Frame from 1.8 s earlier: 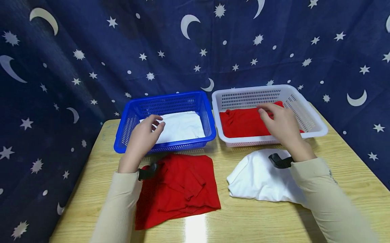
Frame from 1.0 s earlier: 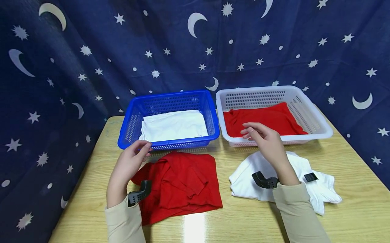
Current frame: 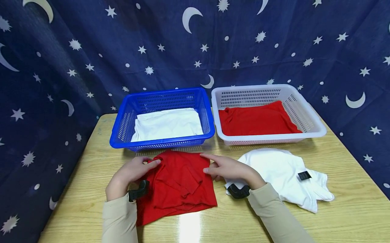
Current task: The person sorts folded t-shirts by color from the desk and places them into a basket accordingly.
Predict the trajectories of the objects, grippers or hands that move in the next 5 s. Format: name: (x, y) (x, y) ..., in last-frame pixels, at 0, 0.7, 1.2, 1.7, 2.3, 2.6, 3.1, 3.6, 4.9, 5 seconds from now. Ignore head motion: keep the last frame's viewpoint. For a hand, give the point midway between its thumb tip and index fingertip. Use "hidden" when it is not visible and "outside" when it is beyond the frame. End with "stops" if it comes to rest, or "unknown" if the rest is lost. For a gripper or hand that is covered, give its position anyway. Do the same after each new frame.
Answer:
red folded t-shirt: (175, 185) (177, 185) (179, 184) (184, 183) (203, 173) (217, 156) (229, 123) (235, 115) (259, 119) (259, 117)
left hand: (157, 164) (164, 165) (163, 163) (168, 163) (179, 151) (187, 142) (192, 107) (191, 104) (239, 123) (240, 122)
right hand: (203, 164) (192, 173) (195, 174) (201, 170) (225, 155) (240, 138) (264, 110) (262, 104) (282, 112) (283, 111)

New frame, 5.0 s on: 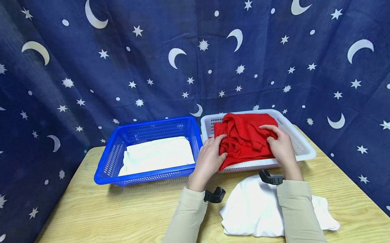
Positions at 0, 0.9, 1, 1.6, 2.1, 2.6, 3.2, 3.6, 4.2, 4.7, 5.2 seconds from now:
white folded t-shirt with black tag: (271, 208) (271, 208) (271, 208) (271, 208) (271, 208) (271, 208) (271, 208) (271, 208) (271, 208) (260, 206) (248, 203)
left hand: (228, 144) (229, 151) (229, 151) (229, 151) (229, 153) (232, 154) (234, 157) (236, 181) (220, 199) (225, 206) (221, 200)
right hand: (269, 132) (265, 133) (264, 134) (264, 133) (266, 134) (266, 130) (272, 131) (290, 156) (308, 186) (289, 193) (271, 192)

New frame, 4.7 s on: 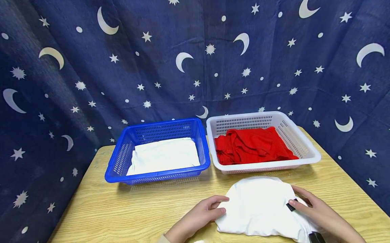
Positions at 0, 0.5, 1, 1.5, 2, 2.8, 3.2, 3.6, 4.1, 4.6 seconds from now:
white folded t-shirt with black tag: (263, 208) (252, 205) (245, 201) (243, 203) (244, 208) (233, 198) (214, 181) (195, 169) (181, 158) (168, 149)
left hand: (229, 207) (226, 201) (222, 197) (221, 197) (223, 205) (206, 194) (187, 179) (170, 166) (145, 154) (133, 150)
right hand: (293, 195) (275, 194) (275, 194) (269, 203) (275, 208) (272, 196) (252, 178) (232, 166) (218, 153) (205, 144)

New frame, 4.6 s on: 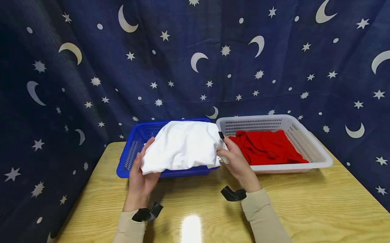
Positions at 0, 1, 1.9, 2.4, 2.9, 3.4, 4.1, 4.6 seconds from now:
white folded t-shirt with black tag: (183, 146) (173, 145) (174, 149) (174, 150) (174, 150) (174, 151) (174, 151) hidden
left hand: (148, 146) (149, 148) (153, 150) (154, 151) stops
right hand: (217, 144) (200, 142) (196, 146) (196, 147) stops

